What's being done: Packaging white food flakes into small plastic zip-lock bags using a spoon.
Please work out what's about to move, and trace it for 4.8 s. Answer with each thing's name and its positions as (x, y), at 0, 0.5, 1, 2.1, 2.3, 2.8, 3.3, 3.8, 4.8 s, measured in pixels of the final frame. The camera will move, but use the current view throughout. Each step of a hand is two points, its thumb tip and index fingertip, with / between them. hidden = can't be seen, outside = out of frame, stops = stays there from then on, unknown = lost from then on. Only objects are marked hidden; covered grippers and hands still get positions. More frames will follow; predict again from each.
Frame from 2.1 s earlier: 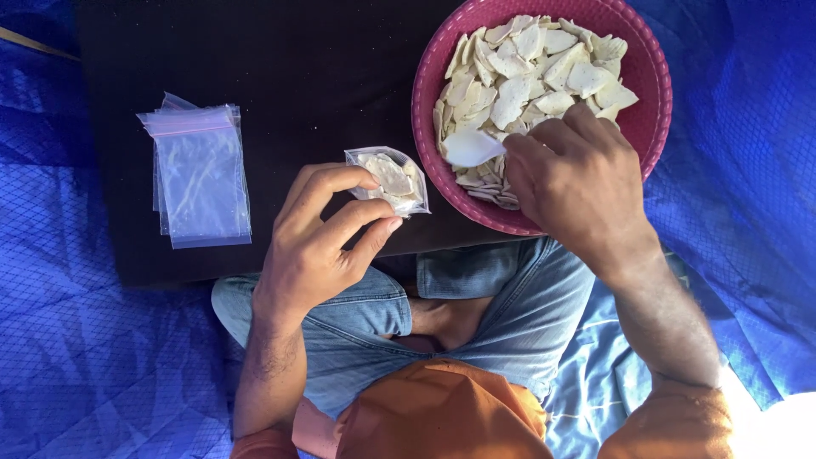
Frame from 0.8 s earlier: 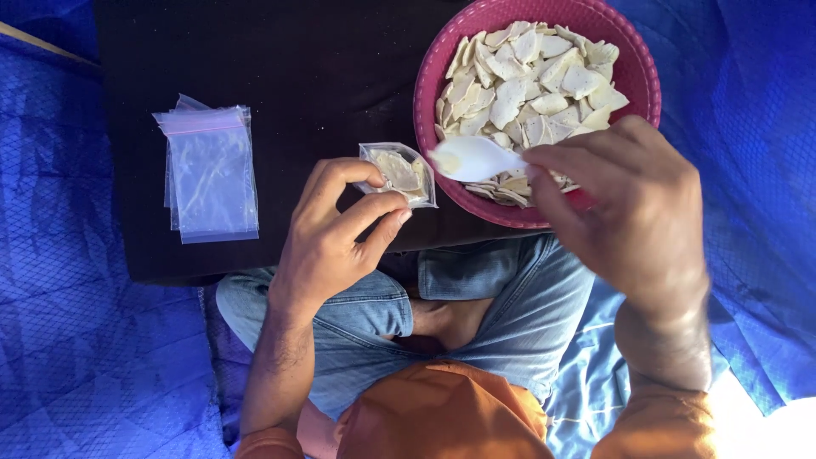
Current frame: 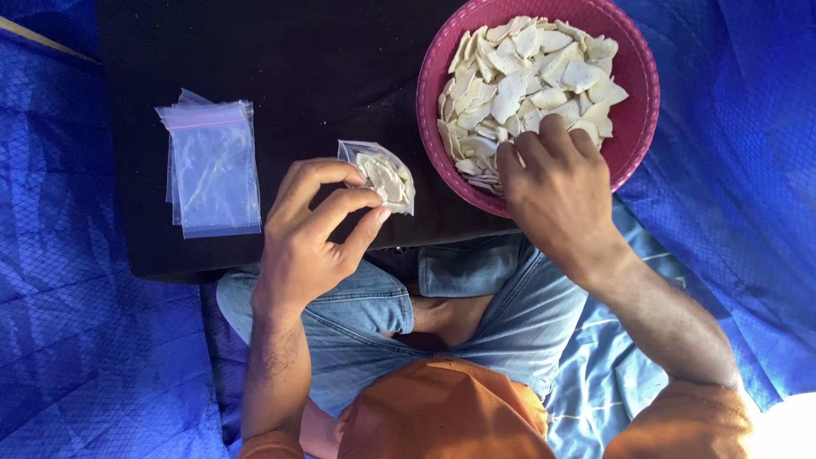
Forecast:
white plastic spoon: (497, 149) (502, 150) (512, 152) (500, 153) (508, 152) (500, 150) (501, 155) (504, 129) (497, 130)
small zip-lock bag of white flakes: (381, 179) (381, 178) (398, 176) (371, 180) (373, 180) (382, 172) (386, 168) (393, 170) (372, 173)
left hand: (384, 211)/(377, 203) (384, 212)/(378, 204) (401, 213)/(393, 204) (388, 219)/(383, 204) (390, 221)/(384, 209) (390, 210)/(391, 200) (396, 213)/(399, 201) (401, 216)/(400, 208) (363, 212)/(365, 201)
right hand: (515, 157)/(514, 150) (524, 148)/(524, 141) (538, 157)/(537, 143) (529, 155)/(526, 156) (533, 146)/(530, 144) (527, 152)/(522, 142) (527, 163)/(523, 151) (534, 133)/(534, 120) (527, 132)/(520, 126)

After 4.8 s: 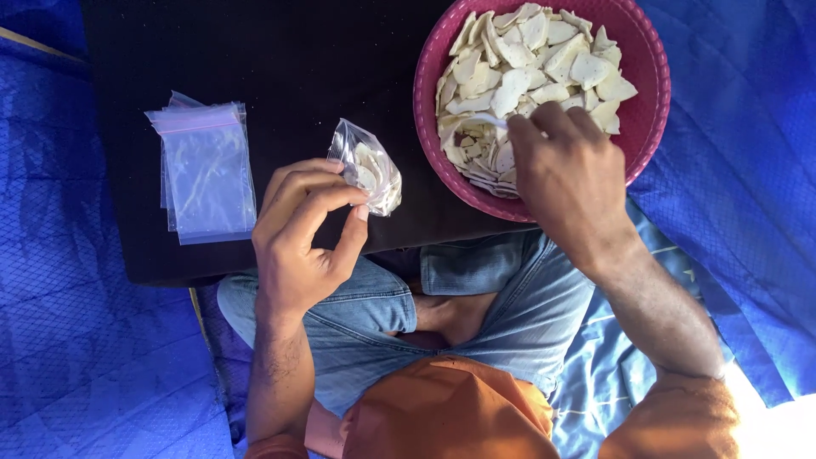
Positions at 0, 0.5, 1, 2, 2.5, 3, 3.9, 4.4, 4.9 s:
white plastic spoon: (497, 124) (488, 155) (485, 127) (508, 159) (484, 136) (491, 133) (499, 146) (512, 146) (508, 140)
small zip-lock bag of white flakes: (370, 170) (372, 167) (371, 168) (383, 167) (394, 164) (371, 172) (380, 165) (405, 165) (313, 162)
left hand: (361, 210)/(363, 198) (365, 208)/(368, 198) (366, 209)/(367, 200) (381, 211)/(379, 203) (396, 211)/(395, 203) (369, 214)/(366, 205) (382, 215)/(379, 203) (412, 207)/(412, 199) (254, 171)/(250, 163)
right hand: (528, 126)/(521, 120) (533, 160)/(525, 159) (520, 142)/(511, 129) (531, 166)/(529, 152) (514, 144)/(513, 132) (529, 142)/(523, 141) (520, 147)/(520, 133) (533, 150)/(538, 134) (526, 152)/(534, 136)

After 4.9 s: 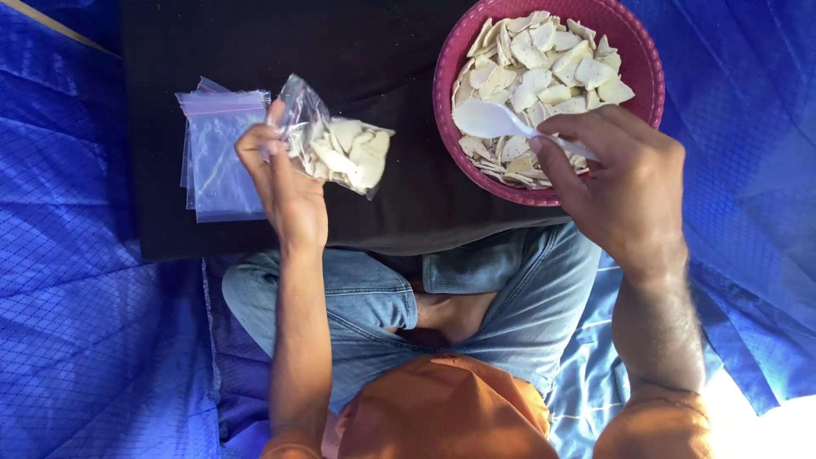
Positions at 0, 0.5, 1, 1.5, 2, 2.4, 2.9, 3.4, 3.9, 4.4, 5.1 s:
white plastic spoon: (525, 130) (528, 130) (501, 126) (493, 122) (499, 133) (505, 131) (492, 163) (552, 130) (508, 145) (527, 151) (527, 151)
small zip-lock bag of white flakes: (337, 145) (345, 147) (341, 147) (344, 152) (339, 152) (358, 172) (411, 214) (390, 190) (369, 167) (345, 176) (344, 157)
left hand: (281, 148)/(277, 141) (360, 162)/(308, 109) (372, 164)/(319, 121) (373, 169)/(336, 125) (361, 166)/(327, 129) (380, 185)/(357, 149) (410, 245)/(411, 178) (387, 215)/(392, 181) (374, 179)/(367, 145) (356, 206)/(344, 142) (347, 190)/(337, 148)
right hand: (541, 142)/(549, 126) (557, 145)/(557, 129) (527, 136)/(529, 150) (518, 135)/(517, 146) (511, 138)/(513, 140) (532, 141)/(526, 134) (521, 176)/(515, 158) (575, 145)/(577, 128) (486, 175)/(492, 161) (366, 215)/(374, 180) (360, 200)/(361, 152)

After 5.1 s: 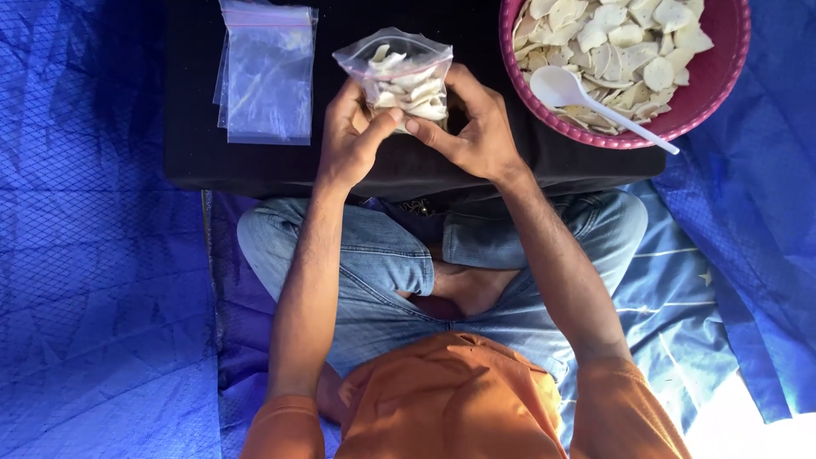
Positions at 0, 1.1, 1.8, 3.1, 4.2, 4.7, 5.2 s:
small zip-lock bag of white flakes: (399, 82) (405, 94) (413, 106) (423, 138) (428, 149) (418, 138) (417, 128)
left hand: (394, 121)/(393, 73) (405, 119)/(398, 79) (406, 129)/(401, 76) (392, 101)/(415, 96) (407, 104)/(407, 108) (391, 95)/(394, 98) (384, 88)/(380, 54)
right hand: (408, 132)/(420, 76) (414, 118)/(423, 80) (425, 123)/(430, 95) (459, 90)/(449, 90) (436, 106)/(445, 86) (426, 120)/(436, 62) (416, 139)/(445, 33)

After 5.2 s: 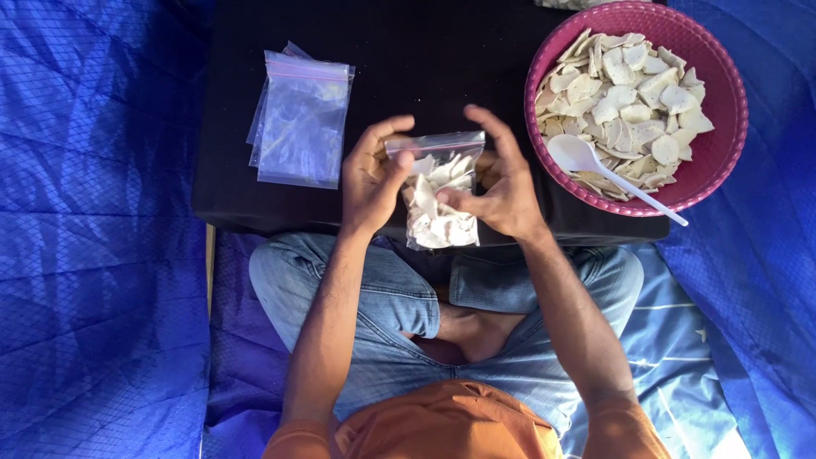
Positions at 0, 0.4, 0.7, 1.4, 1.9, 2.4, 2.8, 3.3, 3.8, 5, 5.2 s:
small zip-lock bag of white flakes: (439, 190) (421, 138) (400, 125) (411, 109) (392, 129) (409, 135) (404, 135) (405, 146) (423, 145) (295, 29) (256, 23)
left hand: (412, 154)/(409, 120) (430, 184)/(388, 110) (411, 159)/(383, 109) (415, 150)/(414, 116) (404, 158)/(397, 127) (421, 171)/(398, 120) (417, 166)/(392, 123) (421, 176)/(400, 133) (423, 170)/(409, 128) (325, 154)/(299, 121) (312, 175)/(285, 144)
right hand: (437, 199)/(471, 107) (432, 149)/(498, 67) (422, 186)/(434, 133) (420, 188)/(438, 142) (428, 173)/(450, 121) (422, 181)/(449, 129) (419, 188)/(443, 135) (425, 179)/(445, 140) (435, 172)/(451, 147) (330, 26)/(339, 41) (286, 20)/(302, 39)

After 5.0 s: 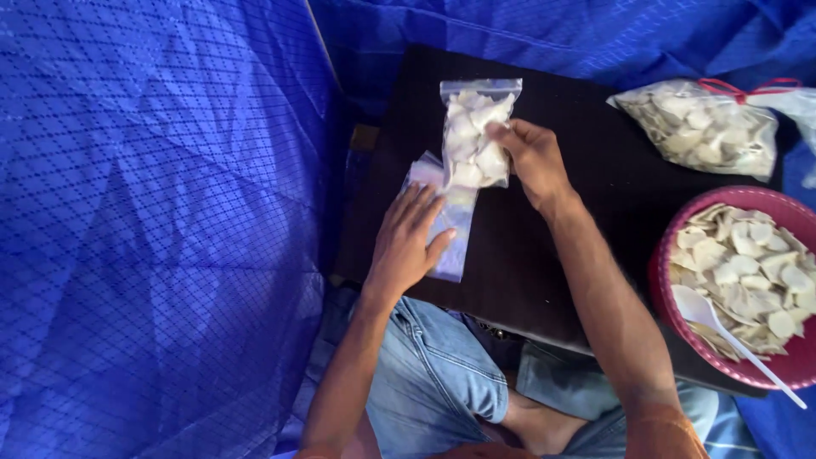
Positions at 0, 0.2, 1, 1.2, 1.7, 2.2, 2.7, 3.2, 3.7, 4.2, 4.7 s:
small zip-lock bag of white flakes: (477, 134) (445, 122) (430, 120) stops
empty clear zip-lock bag: (442, 224) (442, 224) (442, 224) (442, 224) (418, 234) (416, 232) (432, 219) (440, 214) (447, 202) (446, 206) (442, 217)
left hand: (456, 228)/(445, 197) (439, 242)/(426, 212) (428, 236)/(417, 219) (419, 231)/(407, 218) (420, 231)/(391, 199) (418, 229)/(394, 204) (413, 227)/(395, 209) (417, 233)/(401, 199) (424, 243)/(420, 237) (424, 253)/(409, 250) (402, 233)/(407, 232)
right hand: (491, 131)/(490, 141) (455, 118)/(459, 133) (462, 148)/(462, 154) (443, 207)/(433, 185) (439, 210)/(435, 200) (436, 210)/(435, 207) (454, 180)/(452, 191) (461, 167)/(453, 169) (473, 158)/(462, 156) (465, 168)/(469, 160) (455, 183)/(455, 180)

